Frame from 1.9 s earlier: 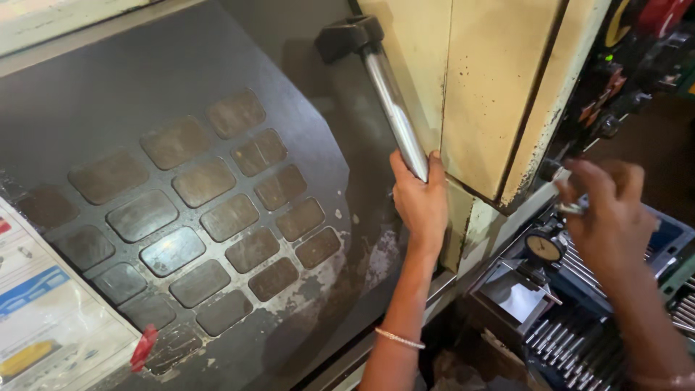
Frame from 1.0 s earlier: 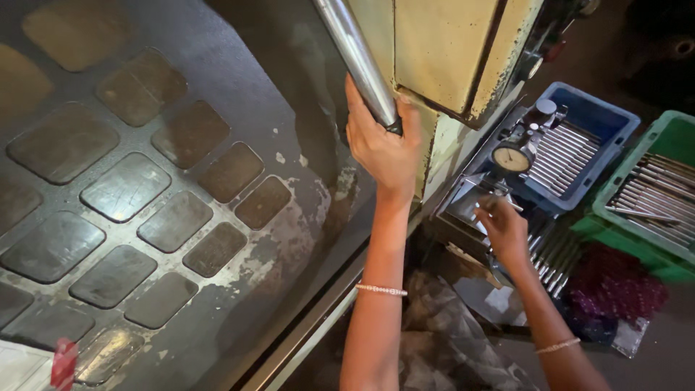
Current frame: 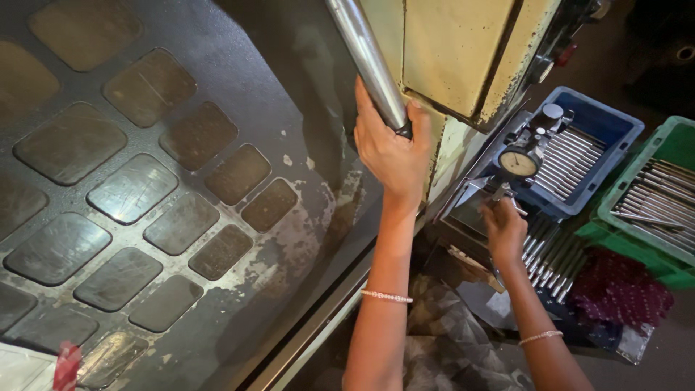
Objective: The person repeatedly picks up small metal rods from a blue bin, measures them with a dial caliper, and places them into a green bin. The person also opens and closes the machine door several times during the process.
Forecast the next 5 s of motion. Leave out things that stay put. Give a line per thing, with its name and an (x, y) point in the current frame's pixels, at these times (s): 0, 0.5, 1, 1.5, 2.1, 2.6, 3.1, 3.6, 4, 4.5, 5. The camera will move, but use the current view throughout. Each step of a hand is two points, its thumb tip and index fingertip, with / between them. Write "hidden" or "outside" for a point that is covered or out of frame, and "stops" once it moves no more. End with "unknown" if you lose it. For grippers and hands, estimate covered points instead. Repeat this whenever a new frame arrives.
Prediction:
shiny machined metal rod: (513, 203) (503, 189) (493, 215) (501, 197) (501, 188) (498, 189) (504, 192) (478, 283) (472, 348) (531, 350) (505, 358)
flat metal snap gauge: hidden hidden hidden hidden hidden hidden hidden hidden (456, 351) (513, 364) (485, 363)
left hand: (415, 101)/(360, 76) (413, 101)/(358, 75) (411, 104)/(357, 78) (410, 102)/(355, 77) (411, 103)/(356, 78) (413, 107)/(359, 82) (433, 140)/(374, 117) (448, 288)/(438, 264) (441, 319)/(454, 320) (491, 349)/(510, 355) (471, 339)/(487, 346)
right hand: (483, 205)/(489, 203) (487, 201)/(490, 191) (477, 221)/(481, 217) (479, 208)/(483, 203) (483, 200)/(487, 190) (490, 194)/(493, 188) (498, 192)/(505, 184) (482, 292)/(484, 274) (476, 362)/(478, 355) (559, 364)/(542, 361) (530, 382)/(522, 354)

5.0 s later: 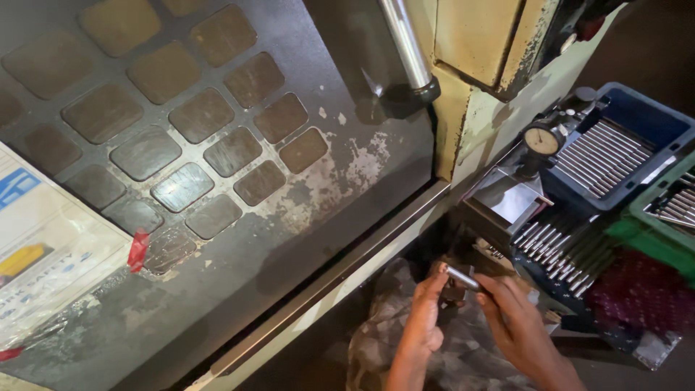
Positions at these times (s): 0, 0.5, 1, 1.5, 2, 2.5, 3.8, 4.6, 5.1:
shiny machined metal rod: (463, 278) (452, 281) (441, 279) (443, 278) (475, 261) (450, 263) (420, 269) (428, 274) (441, 292)
flat metal snap gauge: (451, 291) (441, 294) (433, 294) (430, 292) (403, 288) (411, 280) (416, 309) (413, 314) hidden
flat metal snap gauge: hidden hidden hidden hidden (393, 257) (367, 255) (424, 273) (429, 278) (435, 300)
left hand: (442, 270)/(456, 278) (435, 271)/(444, 275) (427, 267)/(433, 272) (425, 266)/(432, 273) (376, 259)/(397, 256) (362, 266)/(371, 256) (405, 261)/(433, 280) (413, 261)/(425, 281) (434, 275)/(438, 294)
right hand: (480, 299)/(478, 277) (471, 301)/(465, 289) (456, 296)/(453, 295) (444, 295)/(444, 291) (458, 276)/(462, 280) (433, 280)/(426, 278) (434, 280)/(434, 262) (437, 284)/(441, 281) (456, 301)/(458, 327)

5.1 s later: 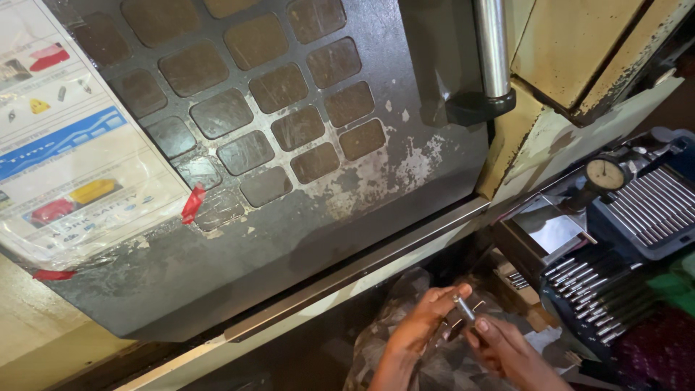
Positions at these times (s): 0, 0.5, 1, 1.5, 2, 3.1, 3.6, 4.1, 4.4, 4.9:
shiny machined metal rod: (465, 308) (463, 319) (473, 305) (478, 289) (467, 296) (481, 321) (468, 284) (461, 285) (554, 229) (601, 197)
flat metal snap gauge: hidden hidden hidden (442, 328) (445, 331) hidden (425, 318) hidden hidden hidden
flat metal snap gauge: (460, 315) (460, 325) (468, 300) (460, 296) (462, 300) (437, 287) (451, 301) hidden hidden hidden
left hand: (465, 290)/(465, 309) (464, 291)/(463, 309) (456, 280)/(465, 294) (450, 271)/(462, 288) (451, 276)/(460, 292) (427, 280)/(436, 296) (418, 276)/(428, 300) (446, 261)/(450, 261) (459, 266)/(464, 260) (466, 263)/(471, 261)
right hand: (480, 320)/(476, 347) (470, 327)/(460, 313) (468, 316)/(468, 312) (487, 306)/(490, 293) (470, 316)/(479, 304) (466, 317)/(472, 326) (458, 297)/(466, 301) (460, 304)/(471, 291) (545, 238)/(554, 244) (587, 193)/(603, 191)

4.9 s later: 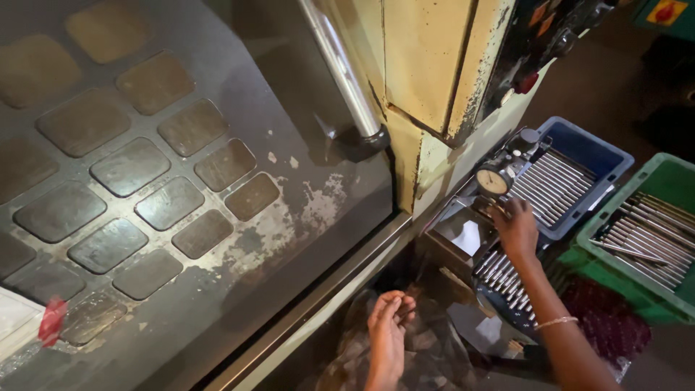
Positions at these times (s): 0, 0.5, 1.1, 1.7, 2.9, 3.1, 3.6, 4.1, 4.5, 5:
shiny machined metal rod: (501, 206) (491, 238) (466, 241) (464, 237) (472, 212) (472, 214) (469, 233) (473, 214) stops
left hand: (395, 300)/(400, 297) (403, 306)/(408, 304) (397, 317)/(403, 314) (393, 315)/(398, 312) (395, 315)/(400, 312) (394, 317)/(399, 313) (392, 319)/(396, 314) (393, 316)/(397, 312) stops
right hand: (488, 205)/(502, 199) (479, 243)/(479, 234) (454, 243)/(459, 238) (452, 241)/(461, 238) (458, 217)/(472, 216) (458, 220)/(471, 219) (454, 238)/(467, 240) (458, 220)/(472, 223) (458, 218)/(471, 219) (456, 216)/(472, 217)

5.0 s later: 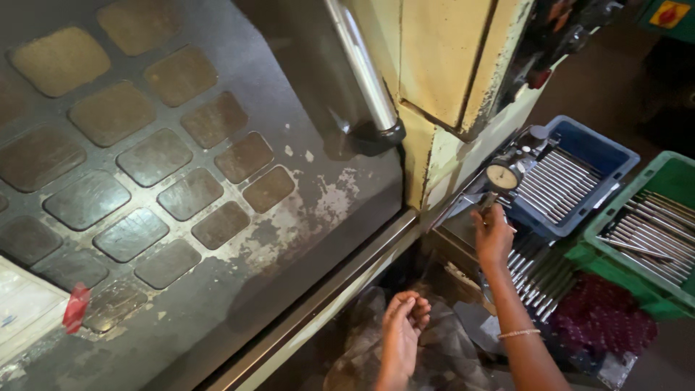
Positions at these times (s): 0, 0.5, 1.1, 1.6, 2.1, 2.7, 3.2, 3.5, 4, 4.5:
shiny machined metal rod: (489, 203) (546, 183) hidden hidden hidden hidden hidden hidden hidden hidden
long steel rod: hidden hidden hidden (518, 260) (490, 284) (464, 302) (453, 284) (426, 266) (337, 174) (320, 157)
left hand: (408, 300)/(413, 297) (443, 285)/(448, 282) (516, 274)/(514, 257) (526, 265)/(521, 270) (481, 291)/(488, 286) (447, 323)/(457, 318) (392, 295)/(403, 281) (348, 272)/(348, 293) (258, 199)/(244, 190) (269, 169)/(223, 143)
right hand: (472, 207)/(487, 208) (544, 181)/(547, 180) (529, 207)/(547, 189) (547, 280)/(560, 272) (498, 285)/(492, 287) (480, 292)/(468, 304) (452, 271)/(430, 272) (421, 255)/(405, 248) (321, 173)/(320, 157) (306, 155)/(302, 137)

